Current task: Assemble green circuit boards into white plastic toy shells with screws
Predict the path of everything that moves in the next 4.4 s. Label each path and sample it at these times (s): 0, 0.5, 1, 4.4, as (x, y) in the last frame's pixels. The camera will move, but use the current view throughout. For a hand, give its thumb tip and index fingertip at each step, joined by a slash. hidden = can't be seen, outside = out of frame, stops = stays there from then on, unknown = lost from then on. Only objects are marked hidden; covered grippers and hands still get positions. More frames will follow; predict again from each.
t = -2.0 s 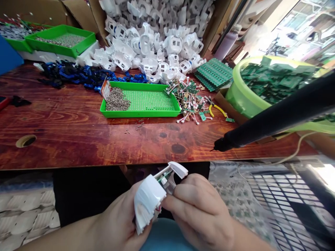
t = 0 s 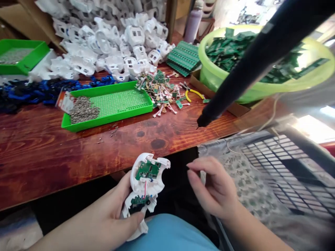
white toy shell with wired boards: (145, 192) (230, 154) (254, 168) hidden
left hand: (144, 207)/(148, 166) (226, 179)/(230, 151) (246, 152)/(231, 152) (209, 137)/(237, 130)
right hand: (188, 175)/(186, 167) (241, 182)/(231, 149) (258, 178)/(262, 158) (214, 167)/(216, 167)

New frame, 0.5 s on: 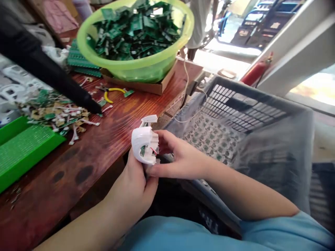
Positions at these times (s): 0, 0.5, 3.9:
white toy shell with wired boards: (146, 144) (194, 131) hidden
left hand: (156, 168)/(149, 139) (167, 129)/(167, 132) (146, 128)/(163, 109)
right hand: (150, 172)/(146, 138) (199, 137)/(195, 120) (183, 141)/(185, 140)

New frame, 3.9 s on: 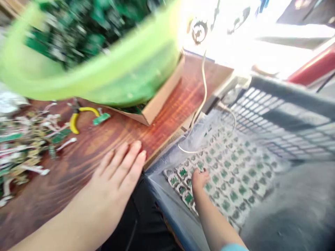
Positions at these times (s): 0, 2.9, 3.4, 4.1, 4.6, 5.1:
right hand: (191, 166)/(194, 164) outside outside unknown

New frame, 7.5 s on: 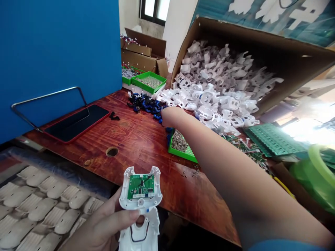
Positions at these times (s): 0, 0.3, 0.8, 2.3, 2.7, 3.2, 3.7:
white plastic toy shell: (140, 209) (150, 212) (202, 247) (206, 241) (207, 213) (212, 204) (216, 196)
square green circuit board: (141, 185) (152, 186) (219, 223) (218, 215) (237, 200) (242, 198) (246, 197)
round blue plastic button: hidden (172, 147) outside (204, 244) (211, 217) hidden hidden
left hand: (142, 205)/(145, 182) (151, 196)/(155, 179) outside/(193, 202) (211, 250)/(196, 205) (222, 224)/(195, 190) unknown
right hand: (154, 114)/(156, 111) (171, 152)/(167, 144) outside/(197, 250) outside outside (307, 205)/(308, 203) outside

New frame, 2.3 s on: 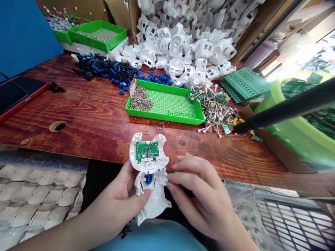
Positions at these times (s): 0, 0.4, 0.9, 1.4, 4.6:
white plastic toy shell: (150, 177) (156, 157) (167, 149) (177, 143) (172, 145)
square green circuit board: (148, 151) (157, 136) (166, 134) (175, 133) (175, 133)
round blue plastic button: (148, 179) (148, 158) hidden hidden (170, 149)
left hand: (155, 182)/(151, 154) (165, 161)/(154, 143) unknown
right hand: (173, 188)/(168, 181) (272, 151)/(275, 149) (259, 133)/(261, 132) (318, 205)/outside unknown

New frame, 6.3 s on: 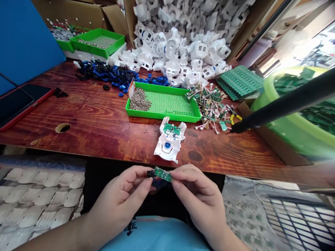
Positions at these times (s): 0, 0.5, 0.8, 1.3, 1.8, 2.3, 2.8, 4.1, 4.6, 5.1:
narrow green circuit board with wire: (163, 174) (161, 180) (160, 182) (159, 178) (158, 178) (159, 179) (159, 183) (155, 179) (198, 125) (174, 133)
black and blue plastic bracket: (156, 180) (157, 184) (158, 187) (157, 183) (157, 184) (157, 185) (156, 185) (154, 188) (195, 131) (174, 139)
left hand: (152, 180)/(156, 174) (153, 186)/(157, 179) (157, 186)/(162, 180) (155, 180)/(161, 172) (152, 181)/(159, 174) (152, 185)/(159, 174) (155, 187)/(160, 174) (149, 178)/(149, 173) (149, 182)/(154, 177) (163, 147)/(162, 134)
right hand: (176, 182)/(171, 176) (174, 189)/(168, 186) (174, 188)/(165, 187) (167, 192)/(163, 183) (170, 192)/(165, 180) (168, 189)/(164, 180) (168, 194)/(164, 184) (158, 198)/(162, 178) (189, 143)/(199, 126) (178, 146)/(180, 133)

